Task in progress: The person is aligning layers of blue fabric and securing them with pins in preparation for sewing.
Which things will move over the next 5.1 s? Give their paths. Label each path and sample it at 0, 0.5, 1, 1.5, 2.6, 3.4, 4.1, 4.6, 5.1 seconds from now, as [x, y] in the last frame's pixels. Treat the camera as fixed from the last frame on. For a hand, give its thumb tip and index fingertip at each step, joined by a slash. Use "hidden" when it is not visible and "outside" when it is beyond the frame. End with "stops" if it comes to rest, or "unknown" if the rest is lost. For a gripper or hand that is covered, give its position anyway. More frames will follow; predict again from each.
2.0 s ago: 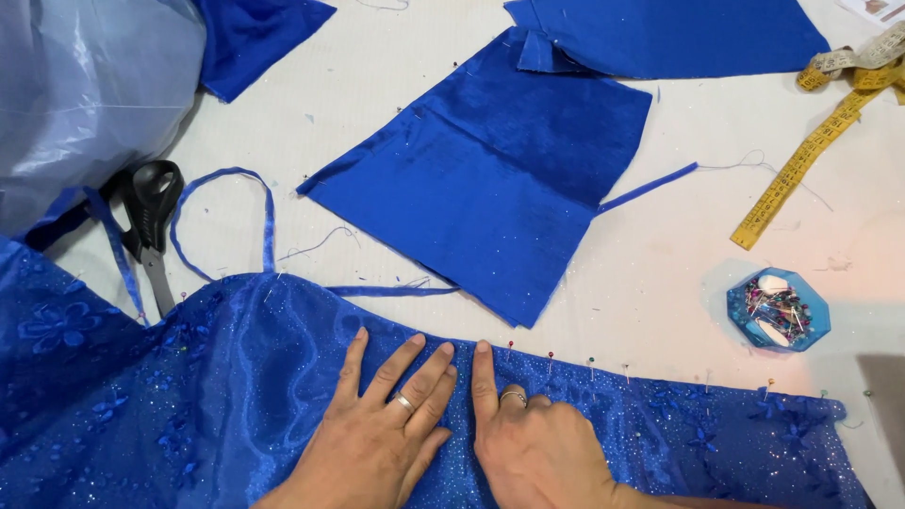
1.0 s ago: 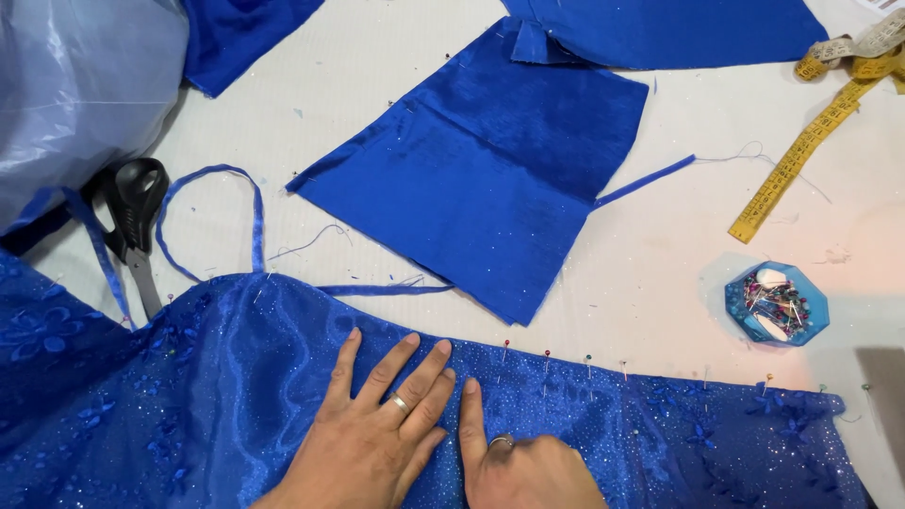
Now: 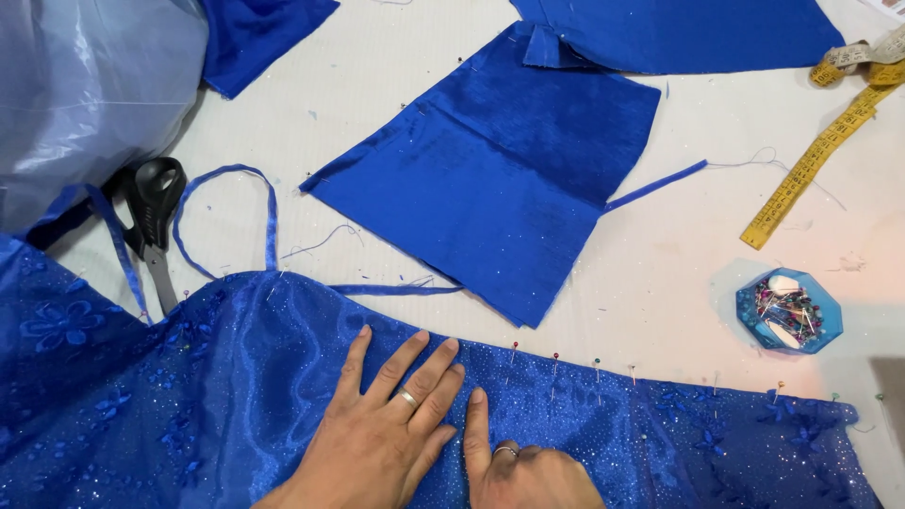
blue bodice with floral appliqué and straps: [192, 418] [192, 418] [192, 418] [192, 418] [192, 418] outside outside outside outside
left hand: [457, 431]/[465, 370] [457, 431]/[465, 371] [457, 433]/[467, 372] [455, 432]/[466, 372] [448, 475]/[454, 374] outside outside outside outside
right hand: [501, 459]/[476, 398] [500, 462]/[476, 399] [503, 459]/[478, 399] [494, 461]/[474, 399] [466, 422]/[437, 348] [463, 405]/[431, 353] [469, 417]/[441, 366] [478, 416]/[446, 359] [478, 420]/[444, 366]

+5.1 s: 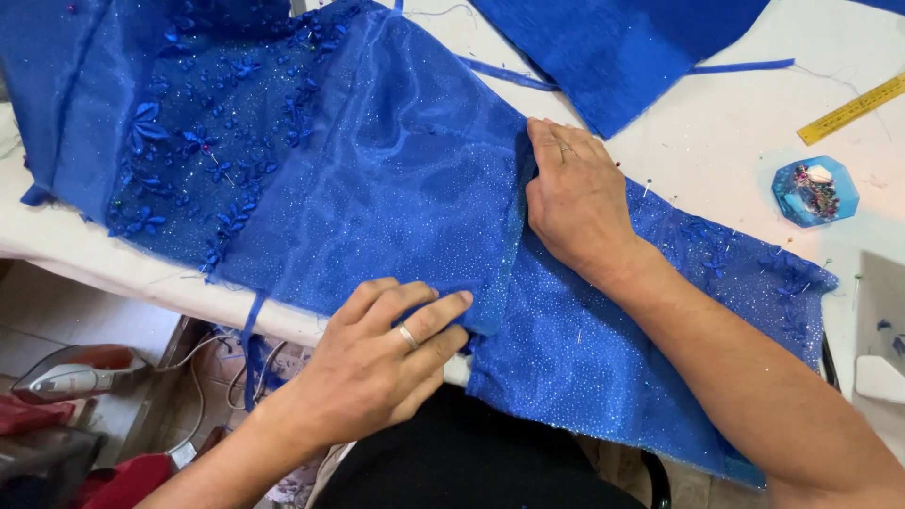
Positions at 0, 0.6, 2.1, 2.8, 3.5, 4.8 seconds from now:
glittery blue fabric panel with pinned edge: [633, 325] [633, 325] [633, 325] [662, 310] [655, 301] [652, 307]
left hand: [453, 359]/[462, 339] [494, 368]/[487, 348] [513, 367]/[503, 355] [514, 308]/[516, 319] [493, 314]/[520, 323] [507, 312]/[524, 316]
right hand: [542, 181]/[534, 121] [541, 181]/[534, 122] [536, 177]/[533, 122] [556, 354]/[566, 337] [533, 319]/[529, 312] [526, 333]/[535, 336]

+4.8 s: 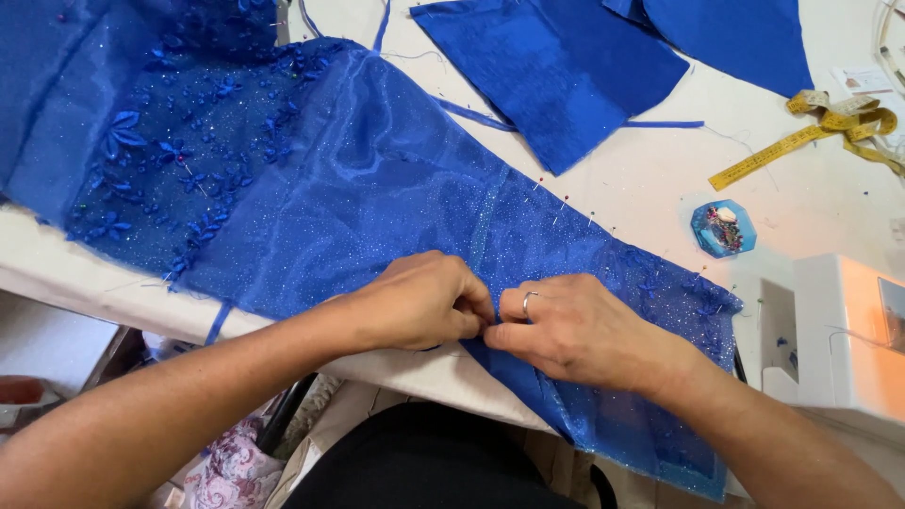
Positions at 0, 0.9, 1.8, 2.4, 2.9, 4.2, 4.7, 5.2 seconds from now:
glittery blue fabric panel with pinned edge: [601, 325] [599, 323] [585, 335] stops
left hand: [476, 324]/[491, 329] [491, 323]/[477, 324] [486, 438]/[501, 416] [421, 344]/[438, 322] [386, 288]/[395, 279] [357, 276]/[355, 273] [447, 355]/[445, 348] [445, 365]/[442, 354]
right hand: [495, 341]/[502, 345] [492, 426]/[470, 410] [506, 278]/[509, 218] [477, 352]/[475, 339] [468, 306]/[484, 301] [507, 158]/[504, 138] [503, 144]/[501, 140] [506, 151]/[501, 142]

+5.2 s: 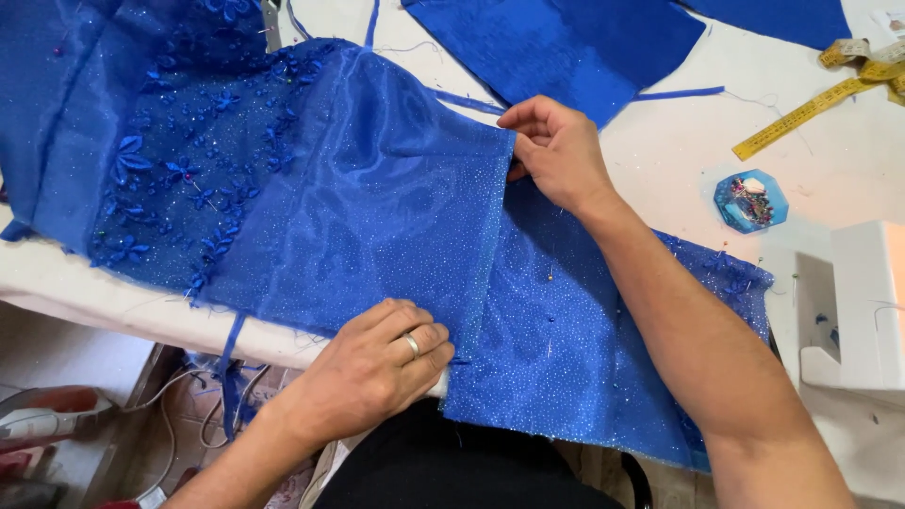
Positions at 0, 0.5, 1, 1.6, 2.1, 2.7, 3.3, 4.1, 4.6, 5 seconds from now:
blue bodice with floral appliqué and straps: [249, 177] [252, 179] [246, 174] [251, 192] [246, 188] [250, 171] [257, 169] [264, 154] stops
left hand: [452, 362]/[448, 351] [445, 353]/[441, 358] [359, 280]/[357, 275] [456, 388]/[457, 365] [491, 113]/[483, 124] [489, 143]/[483, 149] [489, 148]/[478, 140] [509, 119]/[462, 111] [499, 132]/[485, 135] [501, 133]/[486, 132]
right hand: [506, 137]/[500, 128] [520, 137]/[503, 123] [497, 123]/[508, 108] [492, 158]/[500, 143] [498, 160]/[504, 134] [510, 155]/[517, 126] [487, 221]/[503, 158] [476, 223]/[507, 154] stops

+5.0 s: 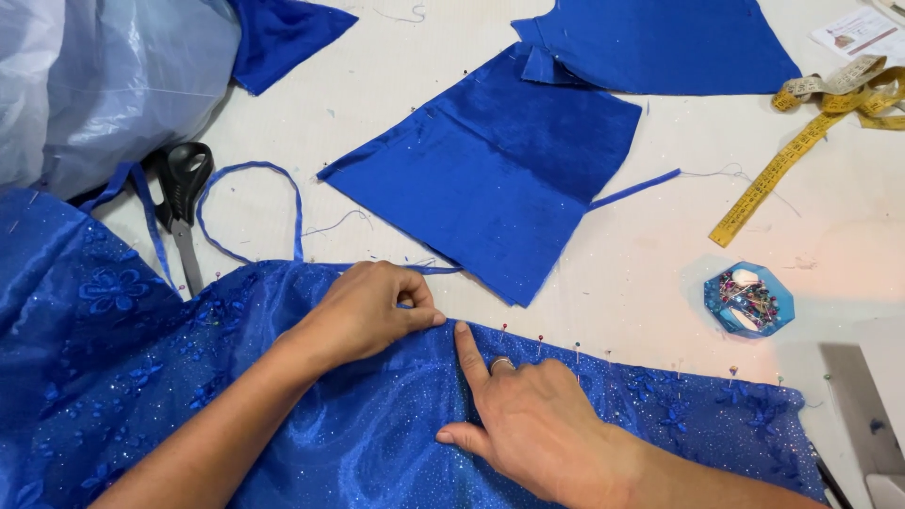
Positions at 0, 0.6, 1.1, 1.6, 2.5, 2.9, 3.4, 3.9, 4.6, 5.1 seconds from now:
blue bodice with floral appliqué and straps: [187, 424] [180, 425] [183, 420] [181, 444] [155, 507] [156, 502] [171, 473] [183, 445] [202, 389] [202, 389]
left hand: [444, 319]/[428, 322] [360, 301]/[342, 288] [441, 375]/[436, 324] outside/[420, 483] outside outside outside outside [460, 496]/[460, 336] [432, 416]/[470, 335]
right hand: [436, 433]/[460, 327] [422, 445]/[457, 328] [423, 447]/[461, 328] [445, 398]/[458, 328] [445, 411]/[458, 340] [444, 401]/[457, 333] outside/[454, 328] outside/[457, 325] [458, 492]/[468, 330] [493, 432]/[467, 337]

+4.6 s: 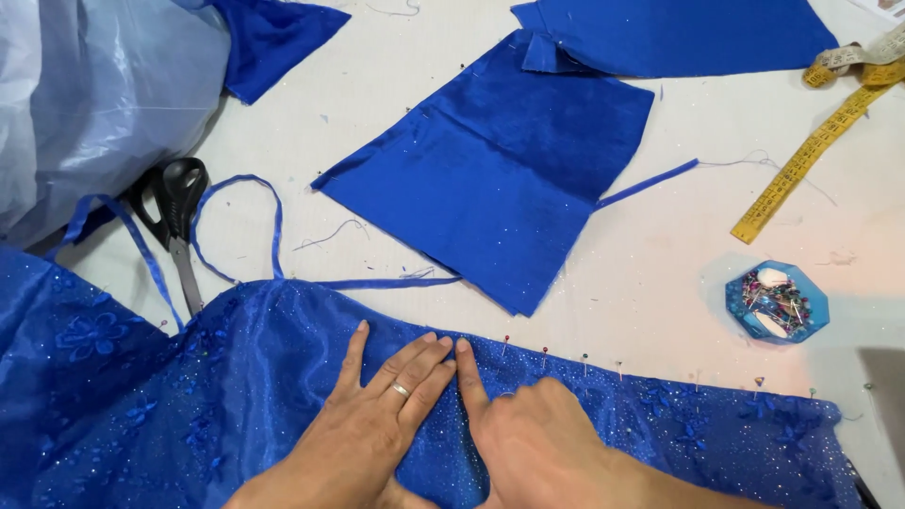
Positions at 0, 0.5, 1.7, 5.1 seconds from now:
left hand: outside/[452, 358] [428, 438]/[461, 358] [433, 442]/[459, 363] outside/[446, 381]
right hand: outside/[464, 347] [491, 455]/[465, 353] [456, 436]/[457, 381] unknown

